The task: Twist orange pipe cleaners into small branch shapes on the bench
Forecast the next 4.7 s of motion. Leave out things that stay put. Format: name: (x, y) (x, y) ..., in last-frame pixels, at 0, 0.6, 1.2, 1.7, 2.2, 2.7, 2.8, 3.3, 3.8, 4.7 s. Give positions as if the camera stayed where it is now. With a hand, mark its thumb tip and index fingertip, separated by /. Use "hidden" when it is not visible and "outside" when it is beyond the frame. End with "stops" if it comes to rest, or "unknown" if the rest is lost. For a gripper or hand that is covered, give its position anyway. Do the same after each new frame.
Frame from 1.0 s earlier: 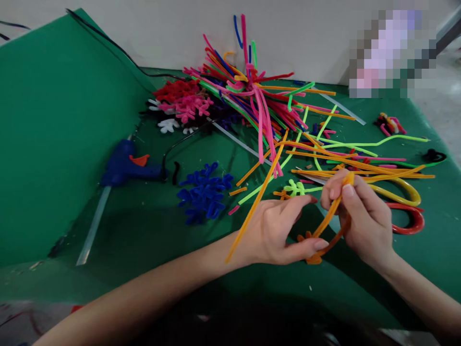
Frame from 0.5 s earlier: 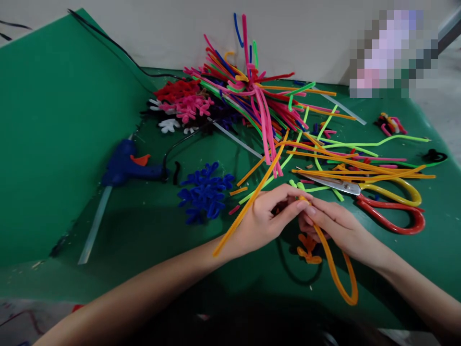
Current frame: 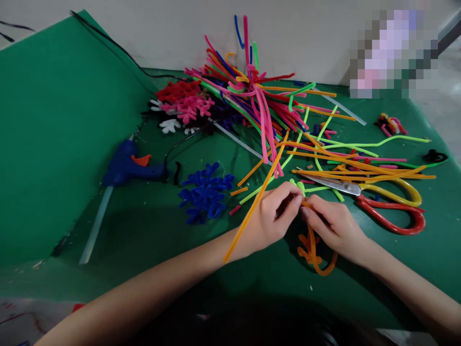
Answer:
orange pipe cleaner: (317, 245) (315, 218) (320, 194) (314, 187) (316, 188) (317, 187) (312, 185) (326, 193) (324, 213) (350, 261)
left hand: (301, 199)/(303, 204) (284, 187)/(286, 200) (283, 192)/(281, 208) (277, 186)/(278, 201) (282, 184)/(282, 200) (279, 183)/(279, 196) (272, 179)/(275, 192) (287, 202)/(288, 208) (262, 223)/(271, 222) unknown
right hand: (302, 210)/(311, 224) (315, 206)/(313, 199) (349, 173)/(347, 190) (345, 173)/(337, 187) (347, 174)/(334, 181) (348, 177)/(344, 191) (347, 181)/(344, 199) (372, 187)/(361, 178) outside/(428, 214) (441, 258)/(439, 272)

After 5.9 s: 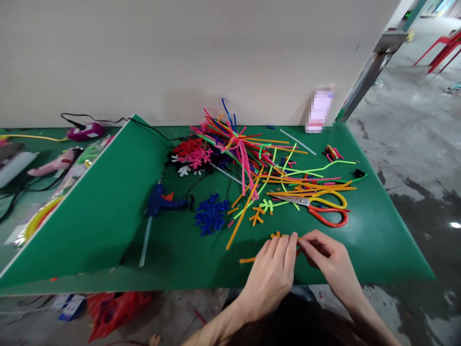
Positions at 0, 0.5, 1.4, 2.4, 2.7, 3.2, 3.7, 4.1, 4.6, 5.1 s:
orange pipe cleaner: (288, 253) (290, 257) (283, 267) (282, 256) (293, 273) (278, 260) (280, 258) (280, 266) (278, 259) (280, 273)
left hand: (292, 254)/(297, 235) (295, 264)/(296, 253) (284, 272)/(290, 262) (278, 263)/(283, 270) (291, 272)/(291, 291) (277, 249)/(277, 257) (277, 264)/(278, 272) (279, 261)/(283, 269) (278, 264)/(281, 274) (281, 273)/(279, 290)
right hand: (298, 242)/(298, 250) (304, 256)/(300, 260) (295, 261)/(296, 271) (290, 262)/(285, 254) (294, 271)/(289, 271) (279, 263)/(275, 250) (294, 263)/(284, 259) (288, 259)/(287, 264) (282, 249)/(283, 256) (295, 278)/(282, 273)

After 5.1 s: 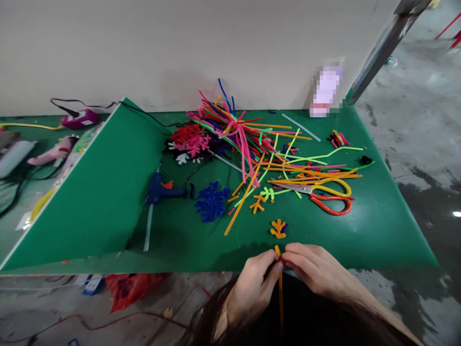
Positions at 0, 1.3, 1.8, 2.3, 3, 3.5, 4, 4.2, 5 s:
orange pipe cleaner: (279, 259) (277, 251) (283, 254) (275, 245) (272, 247) (275, 254) (281, 260) (284, 263) (281, 255)
left hand: (280, 260)/(278, 276) (277, 251)/(279, 261) (285, 248)/(287, 259) (273, 234)/(276, 239) (263, 246)/(271, 242) (271, 250)/(273, 256) (279, 259)/(280, 273) (282, 265)/(280, 280) (277, 253)/(279, 268)
right hand: (294, 265)/(281, 260) (294, 244)/(292, 246) (285, 260)/(284, 271) (273, 262)/(267, 269) (279, 271)/(267, 276) (302, 251)/(289, 246) (299, 255)/(288, 252) (298, 251)/(290, 254) (288, 254)/(284, 253)

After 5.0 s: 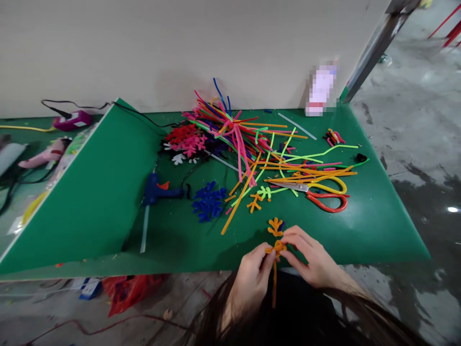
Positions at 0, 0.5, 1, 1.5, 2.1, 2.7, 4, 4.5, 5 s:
orange pipe cleaner: (277, 252) (284, 258) (279, 259) (291, 274) (278, 258) (273, 242) (269, 261) (279, 265) (274, 246)
left hand: (274, 251)/(276, 265) (277, 259)/(282, 275) unknown
right hand: (284, 251)/(281, 250) (290, 261)/(294, 274) (285, 265)/(287, 272) (291, 261)/(304, 282) (279, 272)/(289, 281) (279, 255)/(279, 266) (288, 271)/(284, 301) (285, 294)/(299, 300) (279, 265)/(283, 284)

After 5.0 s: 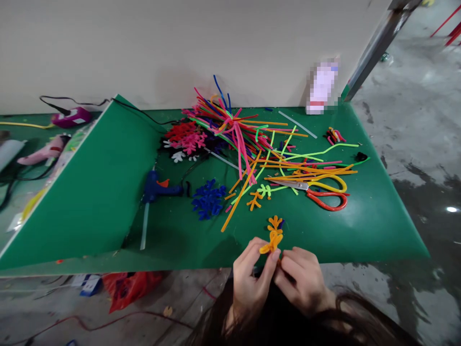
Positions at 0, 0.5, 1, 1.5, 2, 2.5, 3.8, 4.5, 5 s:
orange pipe cleaner: (273, 244) (275, 248) (287, 262) (284, 271) (275, 250) (275, 246) (269, 236) (270, 241) (264, 241)
left hand: (274, 253)/(279, 258) (281, 257)/(278, 267) (286, 268)/(278, 283) (292, 276)/(281, 287) (281, 257)/(280, 268) (273, 255)/(276, 265) (267, 247)/(269, 259) (264, 248)/(269, 252) (265, 241)/(262, 253)
right hand: (278, 263)/(282, 281) (291, 266)/(288, 272) (293, 258)/(293, 263) (292, 259)/(279, 253) (291, 264)/(285, 269) (286, 255)/(283, 263) (276, 249)/(272, 251) (274, 236)/(278, 244) (269, 229)/(261, 223)

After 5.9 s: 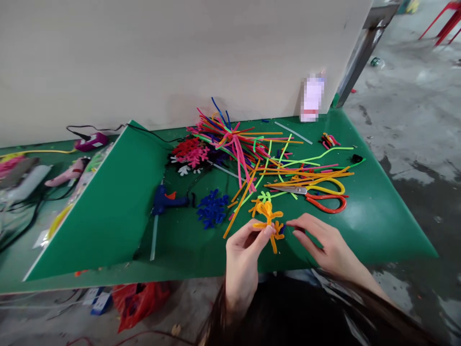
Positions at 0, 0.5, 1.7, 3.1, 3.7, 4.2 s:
orange pipe cleaner: (268, 217) (271, 222) (273, 233) (283, 262) (280, 255) (279, 256)
left hand: (271, 227)/(271, 231) (271, 233)/(271, 237) (277, 242)/(277, 250) (279, 265)/(278, 277) (274, 259)/(273, 271) (275, 257)/(271, 270)
right hand: (296, 235)/(285, 231) (292, 237)/(280, 233) (288, 248)/(276, 244) (297, 260)/(289, 261) (297, 256)/(287, 258) (296, 259)/(286, 256)

